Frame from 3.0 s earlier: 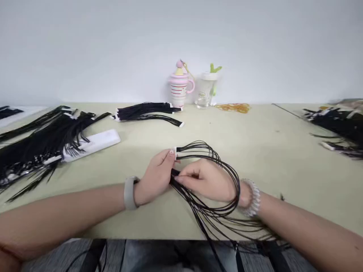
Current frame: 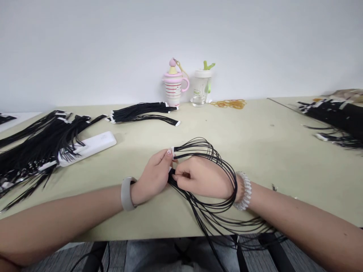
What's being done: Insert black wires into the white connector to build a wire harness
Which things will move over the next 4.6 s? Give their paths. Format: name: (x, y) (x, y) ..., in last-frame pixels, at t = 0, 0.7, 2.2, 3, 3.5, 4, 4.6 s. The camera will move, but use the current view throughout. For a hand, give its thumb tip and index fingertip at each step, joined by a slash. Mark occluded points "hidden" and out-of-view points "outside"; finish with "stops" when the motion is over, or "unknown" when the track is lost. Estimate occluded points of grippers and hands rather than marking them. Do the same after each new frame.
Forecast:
black wire harness with white connectors: (201, 187) (199, 181) (198, 188) (199, 189) (197, 176) (197, 177) (202, 184)
left hand: (174, 150)/(175, 164) (170, 149)/(173, 163) (174, 153)/(173, 170) (178, 155)/(175, 172) (168, 148)/(171, 161) (165, 146)/(170, 160) (171, 148)/(174, 161)
right hand: (180, 178)/(192, 185) (274, 91)/(266, 87) (188, 158)/(187, 163) (185, 164)/(188, 169) (202, 152)/(226, 150) (198, 174)/(215, 179) (177, 174)/(189, 185)

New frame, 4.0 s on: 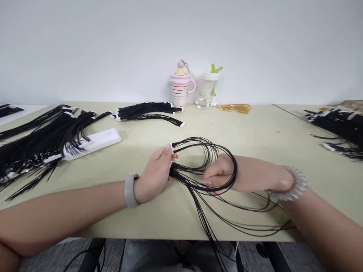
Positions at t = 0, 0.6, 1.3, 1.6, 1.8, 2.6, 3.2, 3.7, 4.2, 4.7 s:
black wire harness with white connectors: (202, 178) (208, 185) (205, 181) (207, 182) (207, 181) (205, 184) stops
left hand: (172, 145)/(175, 159) (178, 147)/(179, 161) (177, 148)/(179, 163) (178, 148)/(180, 164) (180, 148)/(180, 164) (179, 149)/(181, 164) (180, 149)/(180, 164) (179, 149)/(180, 164) (182, 152)/(179, 168) (182, 150)/(182, 165)
right hand: (205, 175)/(222, 181) (183, 174)/(195, 185) (234, 139)/(230, 143) (265, 106)/(264, 86) (277, 98)/(271, 79) (200, 152)/(201, 158) (200, 150)/(201, 155) (201, 153)/(202, 159) (196, 154)/(195, 160) (196, 158)/(202, 150)

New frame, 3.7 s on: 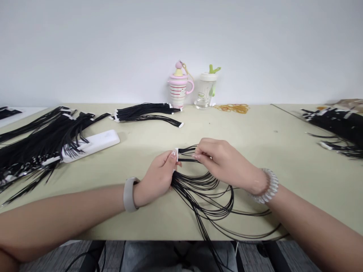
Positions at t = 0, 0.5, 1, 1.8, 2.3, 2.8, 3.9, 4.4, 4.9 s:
right hand: (200, 155)/(201, 161) (194, 156)/(194, 162) (195, 160)/(201, 152) (184, 178)/(196, 191) (204, 171)/(210, 180) (264, 105)/(269, 81) (193, 155)/(194, 159) (193, 159)/(193, 162) (194, 155)/(202, 150)

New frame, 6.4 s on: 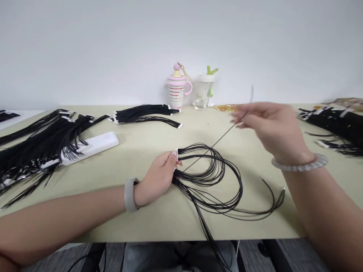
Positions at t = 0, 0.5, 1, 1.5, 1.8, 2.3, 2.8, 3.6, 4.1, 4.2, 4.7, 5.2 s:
right hand: (241, 116)/(236, 111) (200, 151)/(202, 156) (194, 156)/(195, 162) (192, 156)/(192, 163) (197, 155)/(204, 149) (191, 180)/(208, 192) (183, 179)/(200, 188) (184, 178)/(189, 183) (182, 176)/(199, 188) (181, 176)/(199, 187) (186, 180)/(193, 189) (219, 152)/(221, 158)

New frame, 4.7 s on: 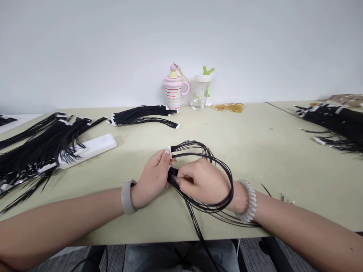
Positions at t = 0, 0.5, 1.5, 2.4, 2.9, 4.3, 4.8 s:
left hand: (172, 150)/(173, 163) (173, 152)/(175, 165) (174, 154)/(174, 168) (176, 155)/(176, 170) (171, 150)/(174, 164) stops
right hand: (183, 181)/(189, 189) (215, 152)/(217, 157) (191, 157)/(191, 162) (188, 159)/(192, 159) (186, 182)/(208, 188) (250, 102)/(245, 96) (191, 151)/(195, 158)

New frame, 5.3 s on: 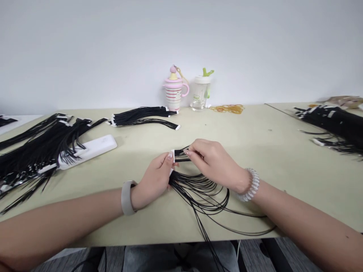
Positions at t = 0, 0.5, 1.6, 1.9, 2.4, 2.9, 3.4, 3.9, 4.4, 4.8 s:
black wire harness with white connectors: (199, 186) (199, 186) (199, 185) (197, 175) (200, 181) (199, 185) (200, 180) (201, 185) (199, 188) (199, 188)
right hand: (189, 152)/(193, 161) (187, 152)/(192, 162) (192, 161)/(194, 163) (201, 156)/(226, 156) (179, 177)/(193, 194) (178, 181)/(182, 189) (220, 142)/(218, 146) (198, 148)/(200, 153) (191, 156)/(192, 162) (189, 159)/(189, 162)

